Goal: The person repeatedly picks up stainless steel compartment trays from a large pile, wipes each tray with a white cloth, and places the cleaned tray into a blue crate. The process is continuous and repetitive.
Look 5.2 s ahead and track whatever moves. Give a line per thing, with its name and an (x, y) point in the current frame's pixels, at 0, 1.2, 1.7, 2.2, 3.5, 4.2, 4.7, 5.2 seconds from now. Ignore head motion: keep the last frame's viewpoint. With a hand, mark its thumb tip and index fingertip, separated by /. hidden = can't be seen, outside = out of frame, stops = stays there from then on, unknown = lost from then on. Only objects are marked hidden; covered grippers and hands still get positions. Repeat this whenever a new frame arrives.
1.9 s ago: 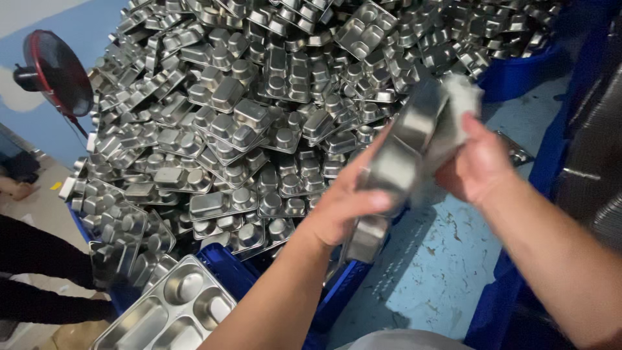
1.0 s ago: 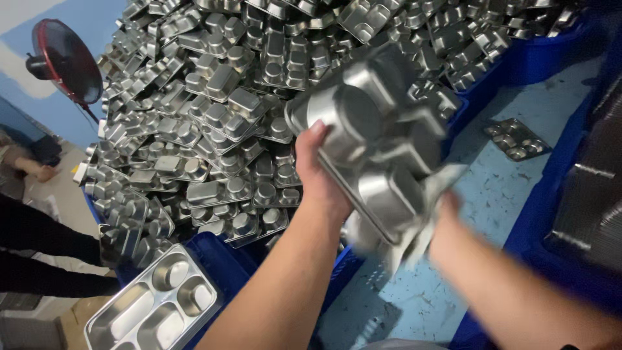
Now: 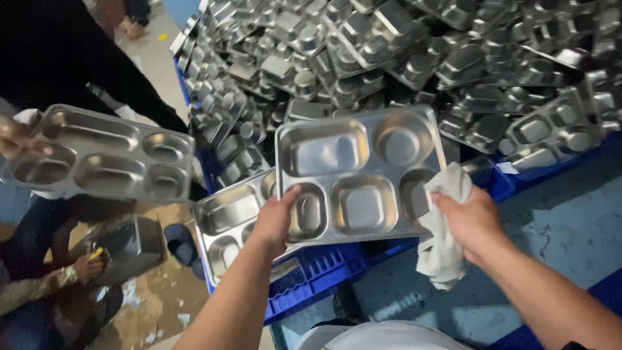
white cloth: (443, 226) (437, 231) (509, 216) (510, 219) (492, 184) outside outside outside
steel compartment tray: (360, 177) (280, 199) hidden hidden hidden hidden hidden hidden
steel compartment tray: hidden (415, 191) (434, 201) (447, 204) (482, 90) (570, 123) (575, 143) (548, 124)
left hand: (296, 190)/(297, 197) (376, 219)/(370, 196) (405, 208)/(406, 206) (428, 223)/(426, 221) (484, 12)/(516, 31) (457, 68)/(516, 62) (517, 76)/(570, 68) (523, 71)/(566, 56)
right hand: (433, 196)/(433, 186) (460, 220)/(441, 215) (548, 216)/(510, 209) (545, 218)/(513, 215) (519, 152)/(522, 135) outside (598, 100)/outside outside

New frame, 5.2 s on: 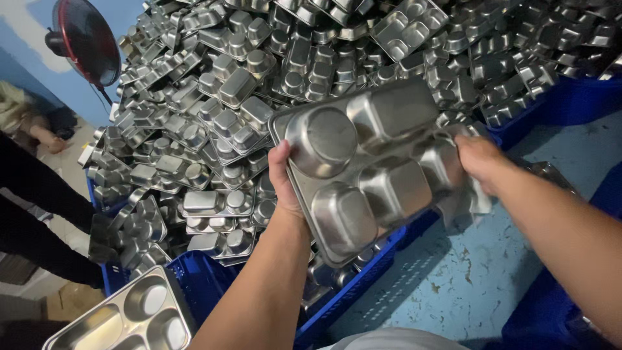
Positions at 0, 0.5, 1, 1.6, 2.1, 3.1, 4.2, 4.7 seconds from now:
white cloth: (466, 190) (448, 167) (480, 173) (441, 149) (387, 154) (284, 213) (296, 246) (354, 220)
steel compartment tray: (364, 165) (396, 137) (373, 152) (401, 186) (423, 188) (228, 182) (133, 333) (133, 333)
left hand: (286, 145)/(331, 123) (370, 209)/(351, 136) (308, 155)/(333, 151) (334, 163)/(357, 162) (341, 150)/(372, 157) (183, 214)/(196, 199) (268, 240)/(282, 230) (364, 221)/(366, 204)
right hand: (458, 129)/(451, 146) (436, 140)/(430, 138) (474, 145)/(477, 151) (430, 125)/(441, 139) (354, 185)/(358, 174) (279, 214)/(277, 216) (302, 218)/(296, 232) (373, 206)/(361, 222)

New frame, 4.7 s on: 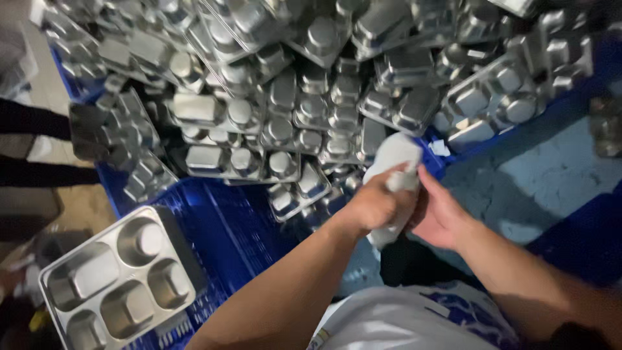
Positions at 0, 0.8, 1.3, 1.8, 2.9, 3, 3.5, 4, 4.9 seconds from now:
white cloth: (392, 185) (459, 143) (458, 118) (443, 124) hidden hidden (362, 121) (388, 156) (490, 279)
steel compartment tray: (241, 19) (241, 19) (304, 29) (361, 50) (392, 102) (389, 106) (319, 186) (346, 229) outside
left hand: (411, 196)/(415, 166) (234, 79)/(249, 82) (286, 79)/(290, 70) (344, 122)/(343, 114) (336, 206)/(351, 193) (339, 212)/(352, 192) (328, 120)/(325, 104) (367, 134)/(379, 87) (411, 110)/(447, 99)
right hand: (423, 169)/(398, 185) (482, 119)/(459, 125) (478, 93)/(452, 106) (461, 97)/(438, 108) (442, 25)/(405, 49) (438, 29)/(404, 53) (357, 128)/(343, 122) (391, 124)/(406, 98) (487, 303)/(476, 243)

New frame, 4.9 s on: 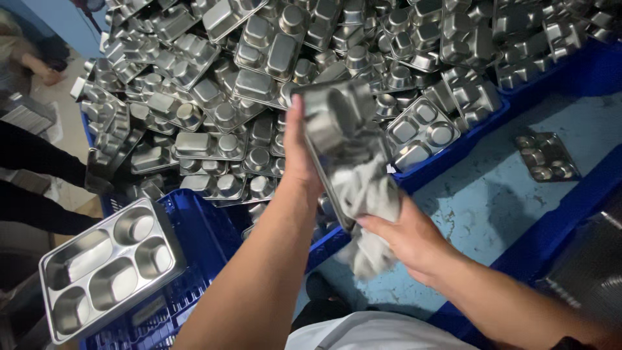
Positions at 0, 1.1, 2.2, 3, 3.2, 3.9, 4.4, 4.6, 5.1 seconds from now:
white cloth: (367, 209) (456, 194) (489, 185) (410, 206) (348, 204) (189, 273) (172, 213) (188, 192) (217, 179)
steel compartment tray: (345, 151) (376, 187) (365, 174) (342, 148) (265, 115) (100, 169) (108, 239) (103, 259) (128, 241)
left hand: (293, 101)/(328, 102) (284, 158)/(333, 143) (252, 156)/(305, 124) (352, 226)/(323, 126) (207, 136)/(213, 115) (146, 143)/(186, 119) (162, 191)/(202, 148) (131, 196)/(181, 147) (108, 193)/(157, 147)
right hand: (360, 218)/(363, 192) (451, 157)/(437, 151) (482, 120)/(448, 138) (409, 146)/(401, 150) (365, 149)/(365, 151) (163, 234)/(193, 214) (130, 222)/(163, 183) (181, 143)/(204, 123) (197, 174)/(212, 146)

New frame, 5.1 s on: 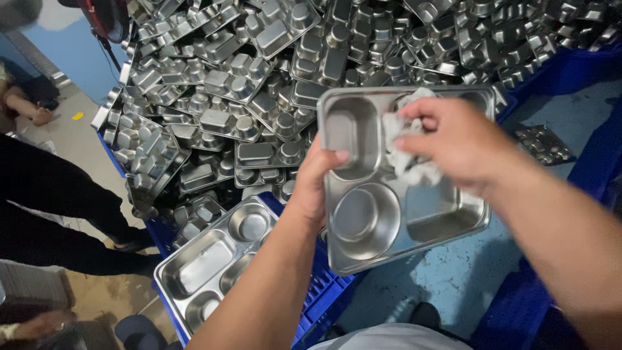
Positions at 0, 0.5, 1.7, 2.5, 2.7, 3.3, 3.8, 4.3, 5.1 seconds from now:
white cloth: (410, 141) (432, 127) (381, 213) (312, 202) (326, 193) (397, 193) (426, 168) (436, 142) (433, 161)
steel compartment tray: (403, 177) (379, 163) (346, 141) (249, 230) (226, 275) stops
left hand: (338, 154)/(352, 120) (306, 148)/(324, 116) (300, 142)/(298, 108) (293, 239)/(301, 248) (303, 221)/(301, 228) (402, 182)/(396, 181) (423, 144)/(415, 138) (392, 123)/(403, 124) (438, 163)/(425, 163)
right hand: (399, 136)/(395, 117) (422, 127)/(436, 104) (391, 199)/(389, 173) (299, 196)/(298, 183) (322, 177)/(314, 172) (406, 193)/(397, 173) (464, 167)/(460, 165) (486, 131)/(461, 131) (442, 140)/(438, 140)

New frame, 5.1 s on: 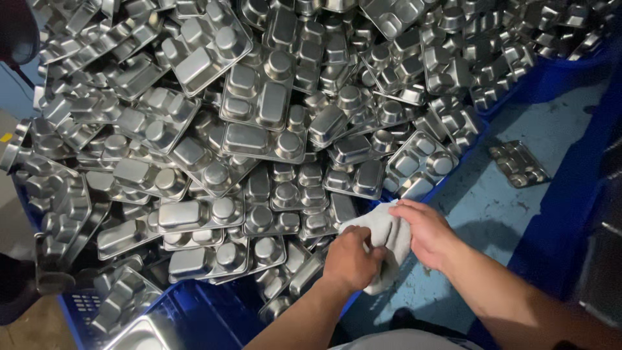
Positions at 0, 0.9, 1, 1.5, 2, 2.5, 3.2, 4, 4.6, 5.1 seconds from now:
white cloth: (381, 241) (395, 134) (394, 136) (394, 156) (393, 157) (409, 161) (354, 81) (362, 112) (462, 226) (531, 297)
steel compartment tray: (258, 89) (258, 89) (258, 89) (258, 89) (258, 89) (276, 101) (320, 87) (451, 246) outside hidden
left hand: (385, 252)/(370, 244) (417, 149)/(411, 142) (415, 147)/(409, 145) (312, 164)/(314, 167) (261, 129)/(261, 131) (232, 106)/(245, 110) (270, 190)/(279, 177) (373, 197)/(387, 196) (397, 180)/(437, 173) (431, 242)/(440, 196)
right hand: (394, 209)/(390, 206) (398, 136)/(390, 146) (400, 137)/(393, 145) (397, 141)/(387, 148) (396, 142)/(385, 148) (415, 146)/(404, 153) (355, 62)/(338, 69) (373, 77)/(372, 103) (463, 255)/(460, 172) (529, 319)/(510, 262)

